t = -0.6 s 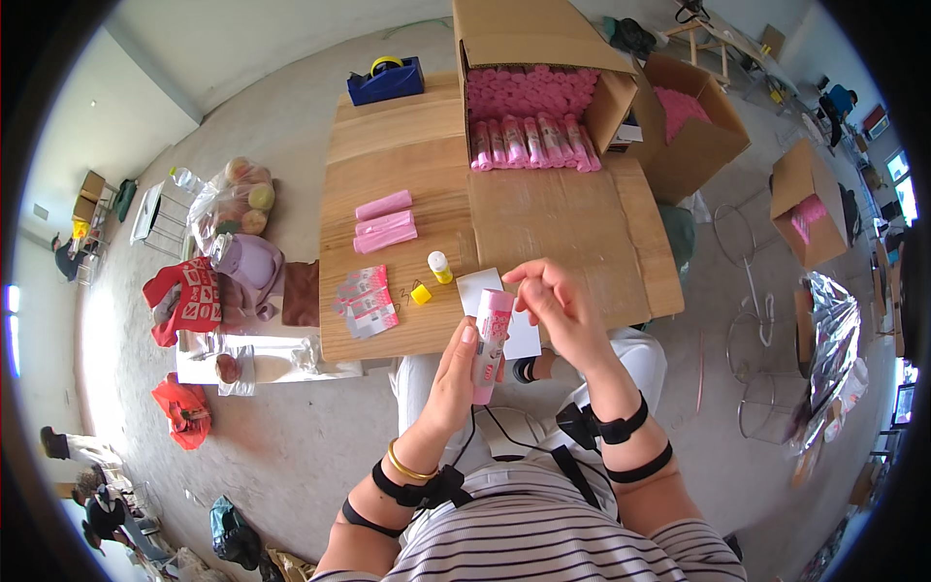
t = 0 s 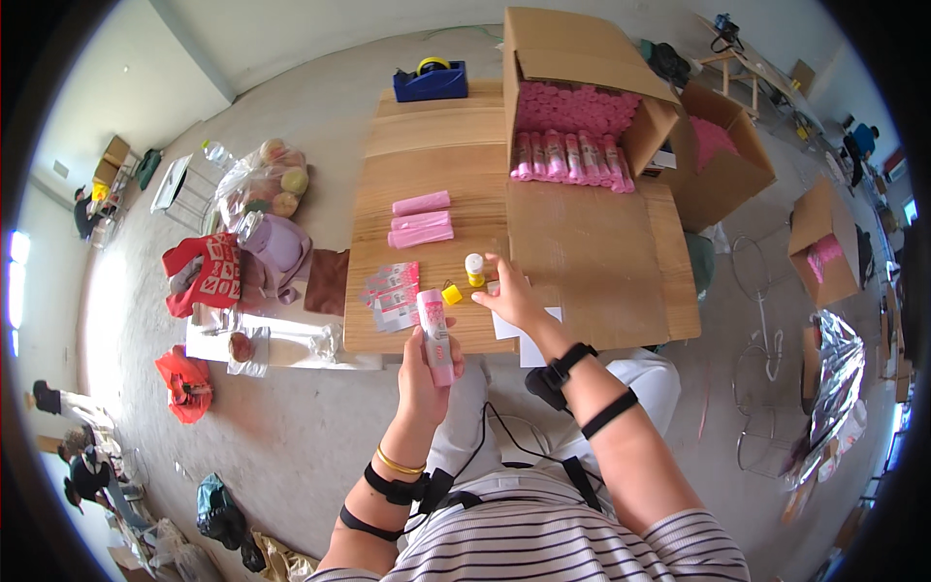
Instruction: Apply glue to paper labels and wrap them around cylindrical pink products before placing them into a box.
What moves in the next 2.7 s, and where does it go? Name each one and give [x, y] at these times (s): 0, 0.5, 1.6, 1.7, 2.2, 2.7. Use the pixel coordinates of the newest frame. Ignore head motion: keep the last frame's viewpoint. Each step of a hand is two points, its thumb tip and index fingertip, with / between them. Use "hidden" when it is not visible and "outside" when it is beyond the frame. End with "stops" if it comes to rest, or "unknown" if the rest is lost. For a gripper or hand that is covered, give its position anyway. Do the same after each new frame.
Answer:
pink roll with paper label: [435, 338] [443, 334] [458, 341] [453, 339] [445, 331] [453, 319]
yellow and white glue stick: [476, 271] [486, 338] [504, 404] [539, 348] [491, 260] [487, 254]
left hand: [418, 328]/[453, 320] [421, 330]/[450, 318] [437, 337]/[473, 328] [431, 334]/[466, 321] [422, 327]/[458, 302] [423, 323]/[465, 306]
right hand: [476, 287]/[487, 266] [465, 356]/[466, 321] [482, 427]/[485, 397] [520, 365]/[521, 342] [482, 270]/[486, 256] [499, 275]/[502, 261]

